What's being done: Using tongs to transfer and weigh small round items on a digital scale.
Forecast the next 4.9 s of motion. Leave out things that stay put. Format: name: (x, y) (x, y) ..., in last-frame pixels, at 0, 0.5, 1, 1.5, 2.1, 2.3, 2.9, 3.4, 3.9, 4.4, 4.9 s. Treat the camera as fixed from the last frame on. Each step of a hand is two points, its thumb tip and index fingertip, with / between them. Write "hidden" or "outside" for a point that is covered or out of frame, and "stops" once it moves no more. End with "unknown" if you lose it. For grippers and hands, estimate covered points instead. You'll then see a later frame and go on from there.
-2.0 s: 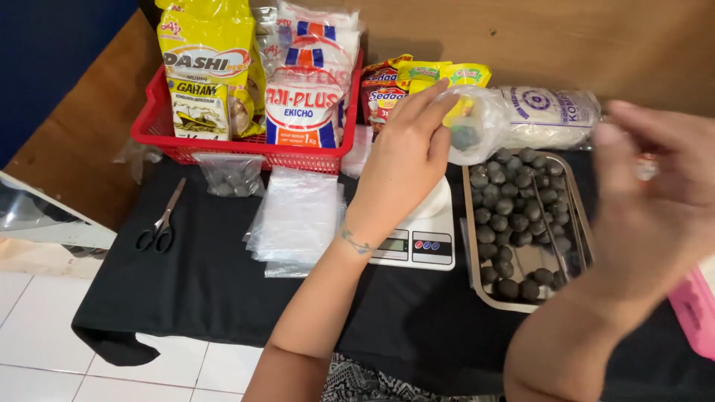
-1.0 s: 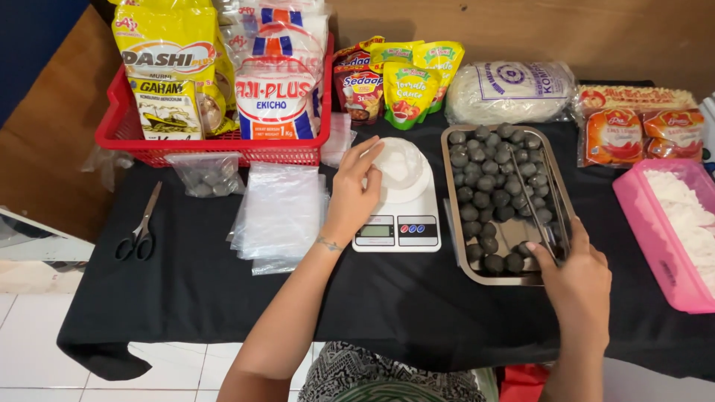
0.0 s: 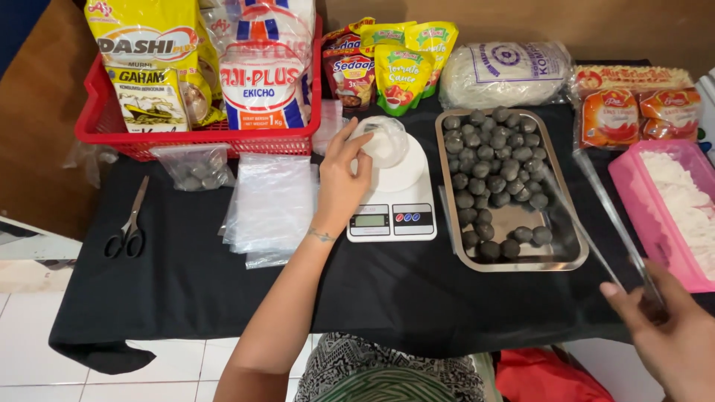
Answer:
small open clear plastic bag: (383, 142) (388, 143) (390, 144) (390, 145) (392, 147) (394, 148) (395, 150) stops
metal tongs: (612, 232) (546, 250) (534, 240) (536, 239) (560, 245) (557, 253) (541, 250) (540, 249) (541, 249) (559, 233) (557, 231)
left hand: (361, 153)/(372, 136) (365, 153)/(376, 133) (369, 154)/(379, 134) (369, 156)/(379, 134) stops
right hand: (611, 284)/(634, 262) (564, 289)/(577, 272) (550, 283)/(565, 264) (552, 281)/(563, 266) (575, 291)/(591, 277) (575, 298)/(591, 284) (558, 291)/(574, 275) (555, 291)/(571, 274) (555, 289)/(571, 272) (567, 281)/(586, 270) (569, 279)/(584, 267)

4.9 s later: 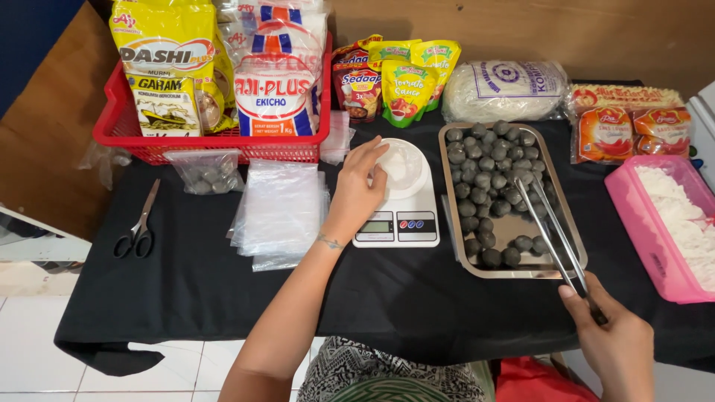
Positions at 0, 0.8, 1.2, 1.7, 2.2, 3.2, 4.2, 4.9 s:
metal tongs: (554, 238) (552, 236) (534, 222) (473, 214) (435, 215) (419, 198) (418, 199) (445, 200)
small dark ball: (523, 178) (522, 170) (501, 160) (429, 152) (393, 165) (382, 159) (383, 165) (383, 165)
right hand: (567, 288)/(581, 277) (565, 289)/(580, 277) (548, 278)/(565, 265) (497, 267)/(509, 244) (460, 263)/(468, 238) (433, 238)/(448, 220) (433, 241)/(447, 219) (469, 261)/(485, 228)

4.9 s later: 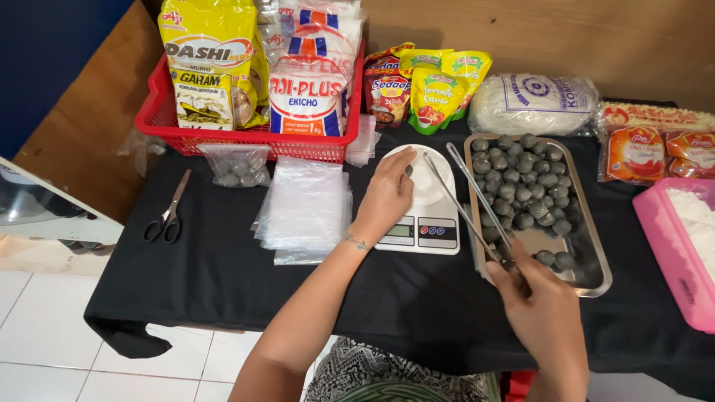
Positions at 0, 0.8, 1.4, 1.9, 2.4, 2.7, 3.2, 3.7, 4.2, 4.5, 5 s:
metal tongs: (471, 210) (513, 218) (655, 241) (625, 263) (572, 252) (560, 247) (551, 243) (550, 242) (562, 242) (572, 244) (572, 241)
left hand: (403, 178)/(415, 153) (406, 179)/(417, 154) (409, 179)/(422, 159) (414, 177)/(412, 168) (401, 161)/(401, 148) (399, 161)/(401, 147) (398, 161)/(399, 147) (401, 159)/(401, 158) (392, 155)/(398, 151) stops
right hand: (493, 272)/(510, 240) (518, 286)/(557, 252) (629, 297)/(669, 279) (627, 310)/(645, 304) (580, 295)/(604, 291) (568, 288)/(591, 283) (563, 284)/(581, 278) (561, 285)/(580, 277) (570, 286)/(594, 280) (578, 286)/(604, 279) (578, 286)/(604, 279)

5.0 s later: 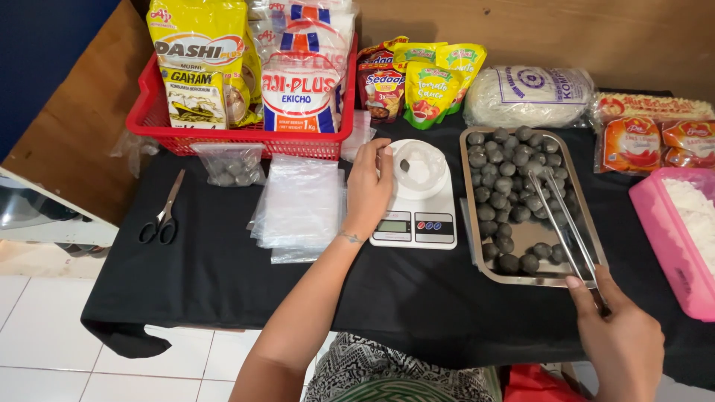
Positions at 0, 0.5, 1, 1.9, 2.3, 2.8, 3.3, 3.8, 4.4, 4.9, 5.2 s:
metal tongs: (566, 232) (550, 218) (502, 212) (465, 216) (454, 207) (449, 203) (447, 202) (446, 202) (485, 190) (562, 208) (594, 229)
small dark ball: (534, 170) (516, 156) (463, 153) (424, 162) (417, 159) (415, 158) (415, 160) stops
left hand: (387, 151)/(389, 144) (391, 151)/(390, 158) (379, 150)/(382, 140) (377, 148)/(378, 139) (402, 159)/(391, 142) (402, 165)/(399, 151) (402, 164)/(401, 155) (402, 164)/(402, 155) (402, 158)/(397, 147) stops
right hand: (573, 277)/(599, 269) (562, 274)/(582, 262) (521, 270)/(539, 247) (486, 261)/(501, 242) (471, 256)/(484, 235) (465, 244)/(482, 225) (463, 241)/(477, 224) (461, 241)/(479, 225) (498, 253)/(514, 228) (562, 264)/(581, 252) (589, 274)/(609, 270)

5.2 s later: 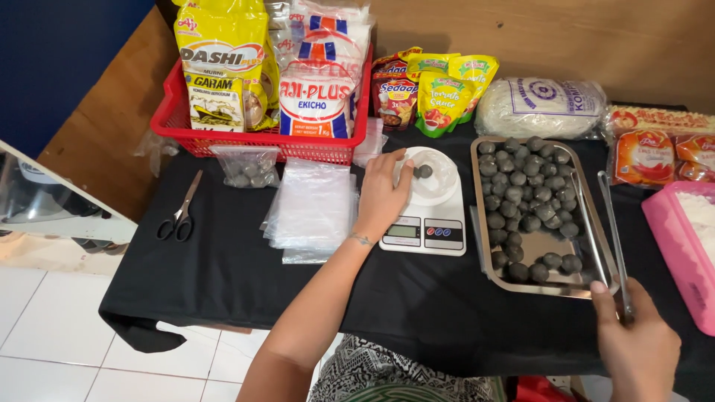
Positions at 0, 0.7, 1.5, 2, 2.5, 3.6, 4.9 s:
metal tongs: (603, 240) (597, 250) (583, 243) (567, 240) (568, 239) (566, 227) (584, 243)
right hand: (598, 284)/(618, 282) (604, 296)/(614, 299) (591, 276)/(610, 279) (581, 276)/(599, 277) (579, 274)/(594, 277) (578, 268)/(596, 265) (595, 279)/(613, 279)

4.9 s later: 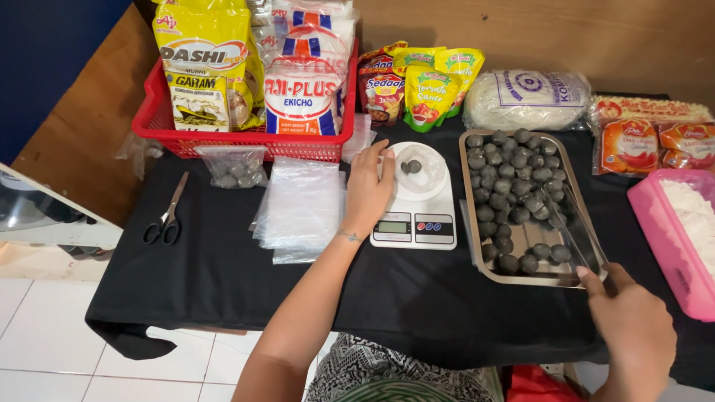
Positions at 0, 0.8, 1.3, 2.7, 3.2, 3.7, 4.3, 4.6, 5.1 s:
metal tongs: (572, 232) (575, 227) (519, 209) (452, 208) (451, 199) (453, 203) (457, 206) (456, 201) (459, 199)
small dark ball: hidden (543, 180) (486, 159) (423, 175) (423, 169) (423, 174) stops
left hand: (390, 155)/(389, 143) (379, 154)/(382, 140) (402, 161)/(397, 148) (404, 182)/(410, 175) (408, 181)/(426, 162) (404, 179)/(420, 159) stops
right hand: (584, 268)/(602, 268) (587, 264)/(610, 259) (539, 252)/(557, 239) (476, 244)/(493, 239) (468, 233)/(486, 227) (469, 238)/(489, 223) (477, 241)/(495, 230) (479, 238)/(497, 225) (484, 234)/(493, 231)

